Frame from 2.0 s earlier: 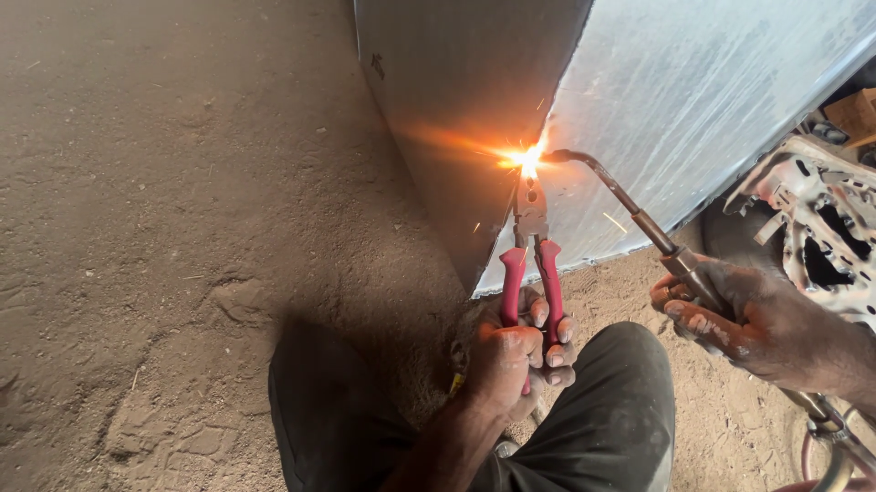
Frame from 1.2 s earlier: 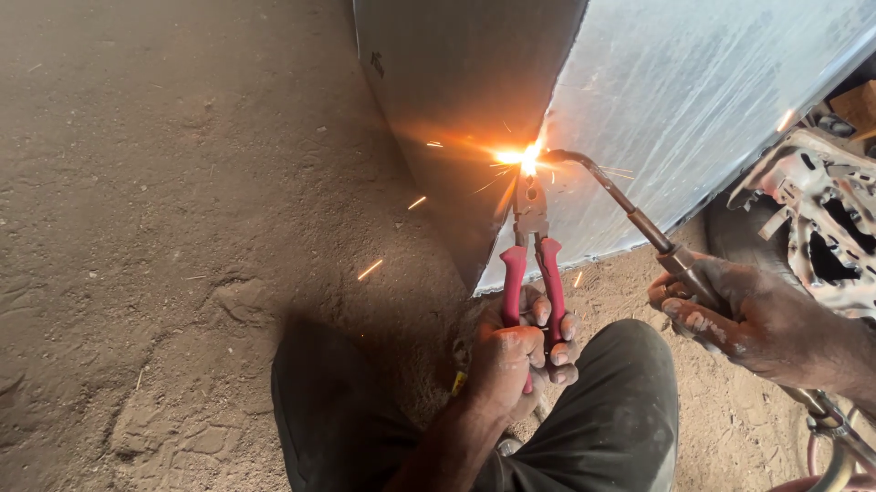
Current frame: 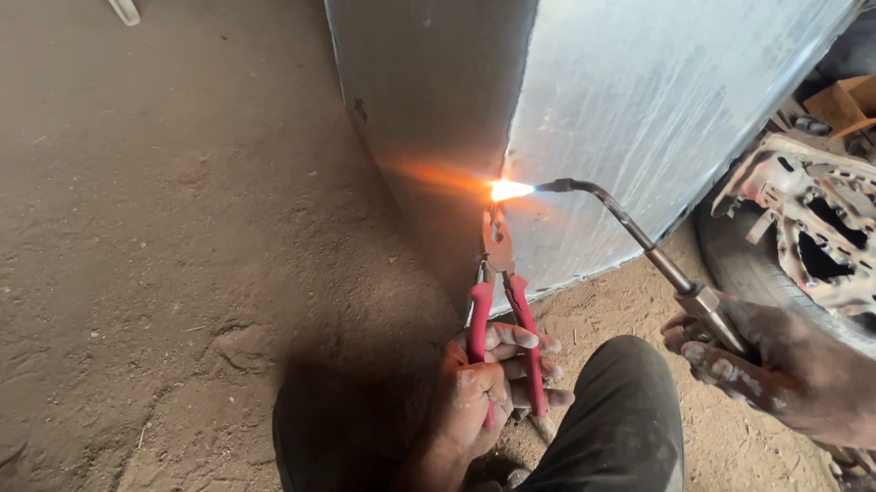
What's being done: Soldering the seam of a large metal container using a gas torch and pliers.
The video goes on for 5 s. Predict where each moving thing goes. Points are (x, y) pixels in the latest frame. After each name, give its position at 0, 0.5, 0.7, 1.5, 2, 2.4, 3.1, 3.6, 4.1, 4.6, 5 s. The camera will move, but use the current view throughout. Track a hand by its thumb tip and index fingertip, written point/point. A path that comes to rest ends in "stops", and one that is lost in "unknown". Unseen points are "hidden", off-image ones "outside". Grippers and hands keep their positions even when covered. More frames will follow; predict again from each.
gas torch: (695, 298) (676, 280) (666, 279) (658, 280) stops
left hand: (503, 388)/(528, 346) (523, 394)/(514, 352) stops
right hand: (688, 353)/(681, 339) (668, 335)/(666, 319) (665, 333)/(661, 318) (658, 337)/(655, 322) (658, 333)/(650, 318) (659, 337)/(652, 317) (650, 333)/(649, 321) stops

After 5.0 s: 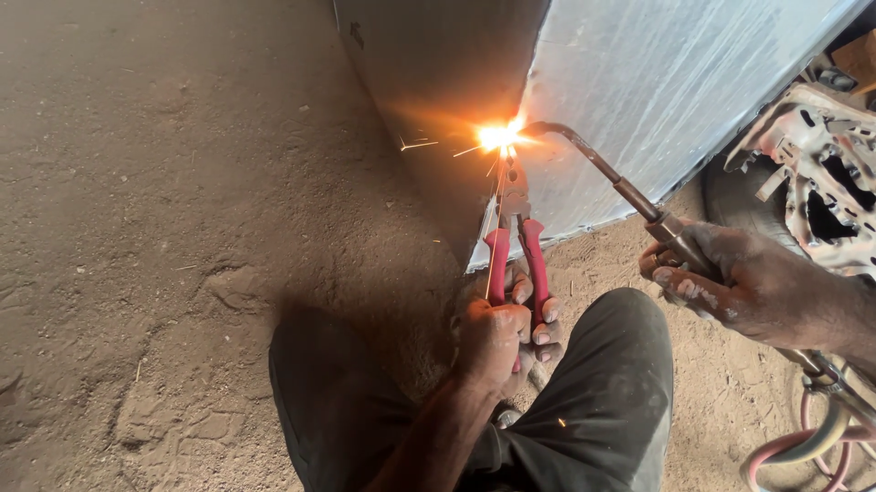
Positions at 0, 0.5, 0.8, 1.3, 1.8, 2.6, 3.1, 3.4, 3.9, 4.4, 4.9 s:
gas torch: (662, 225) (664, 225) (665, 224) (666, 227) (664, 230) (663, 230) (728, 247) (723, 254) (704, 236) (671, 231) (664, 234)
left hand: (531, 334)/(520, 293) (532, 335)/(522, 293) (533, 333)/(522, 293) (532, 334)/(523, 292) (533, 333)/(522, 293) (525, 333)/(517, 298) (514, 334)/(521, 299) stops
right hand: (656, 282)/(652, 268) (655, 281)/(654, 266) (657, 283)/(653, 267) (660, 281)/(651, 258) (658, 285)/(649, 267) (661, 288)/(652, 268) (714, 303)/(704, 280) (710, 307)/(700, 288) (695, 295)/(685, 280) (665, 283)/(659, 275) (656, 281)/(650, 272)

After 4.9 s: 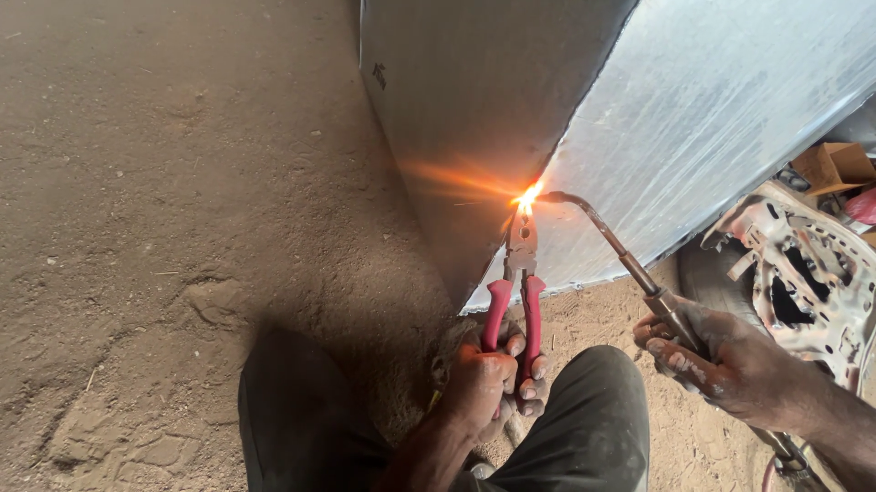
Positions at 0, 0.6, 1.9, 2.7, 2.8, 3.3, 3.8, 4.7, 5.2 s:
gas torch: (658, 301) (658, 299) (686, 308) (670, 304) (668, 304) (664, 304) (659, 303) stops
right hand: (649, 345)/(641, 334) (645, 345)/(640, 336) (680, 362)/(670, 345) (656, 348)/(656, 336) (660, 351)/(657, 335) (651, 353)/(642, 337) stops

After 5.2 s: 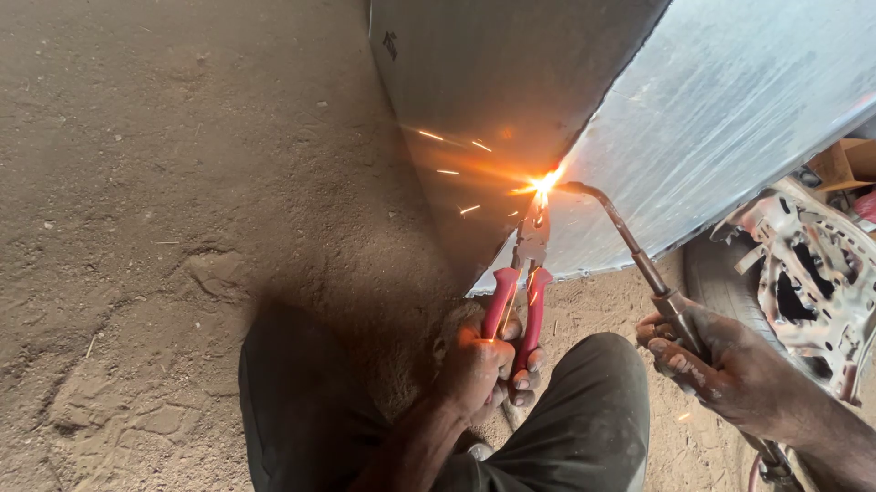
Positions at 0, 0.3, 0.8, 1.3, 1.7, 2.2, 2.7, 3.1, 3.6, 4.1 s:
gas torch: (667, 301) (669, 299) (695, 309) (670, 301) (668, 302) (664, 303) (664, 304) (718, 329) (698, 321) (674, 313)
right hand: (653, 350)/(648, 335) (657, 350)/(652, 334) (680, 361)/(667, 342) (658, 351)/(652, 334) (657, 354)/(651, 336) (654, 353)/(649, 336) (659, 355)/(648, 333) (700, 382)/(684, 359) (682, 371)/(675, 351) (652, 359)/(652, 345)

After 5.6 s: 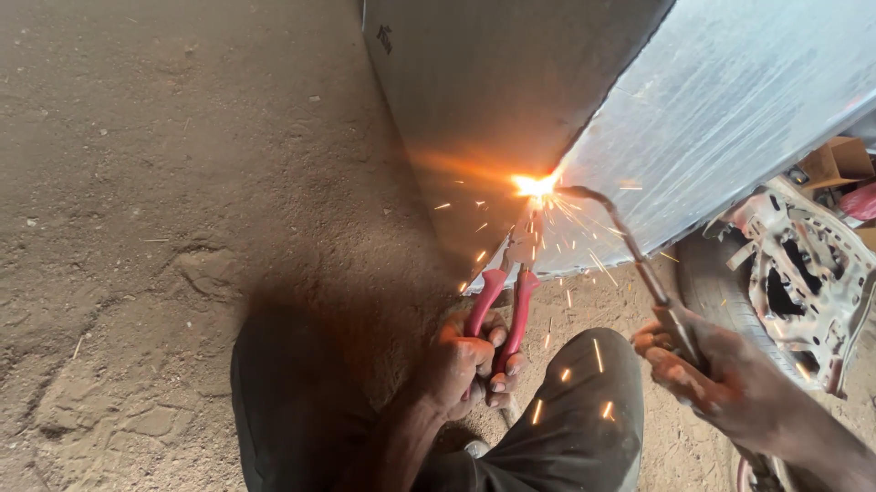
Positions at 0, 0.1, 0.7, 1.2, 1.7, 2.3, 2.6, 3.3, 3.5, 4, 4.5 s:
gas torch: (668, 312) (692, 327) (693, 338) (667, 320) (655, 314) (654, 314) (653, 314) stops
right hand: (657, 366)/(649, 350) (677, 381)/(664, 361) (679, 382)/(669, 366) (647, 362)/(639, 346) (633, 358)/(629, 341) (635, 353)/(630, 339) (632, 357)/(629, 345) (629, 356)/(628, 343) stops

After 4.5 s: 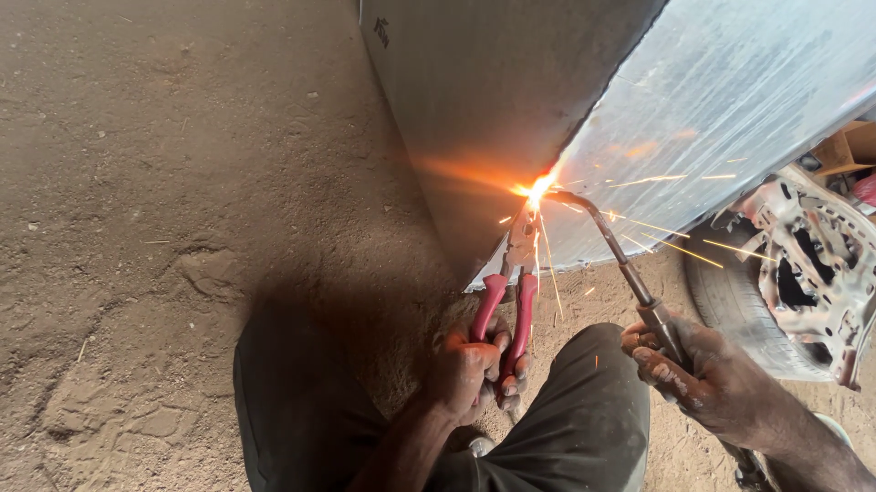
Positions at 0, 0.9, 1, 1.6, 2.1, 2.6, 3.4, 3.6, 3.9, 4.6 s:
gas torch: (653, 312) (652, 311) (656, 312) (703, 349) (655, 317) (645, 315) stops
right hand: (631, 354)/(628, 340) (630, 354)/(628, 340) (639, 360)/(634, 345) (686, 398)/(671, 375) (639, 365)/(631, 347) (624, 361)/(623, 346) (625, 360)/(617, 341) (625, 363)/(619, 345) (625, 363)/(619, 346) (622, 356)/(618, 343)

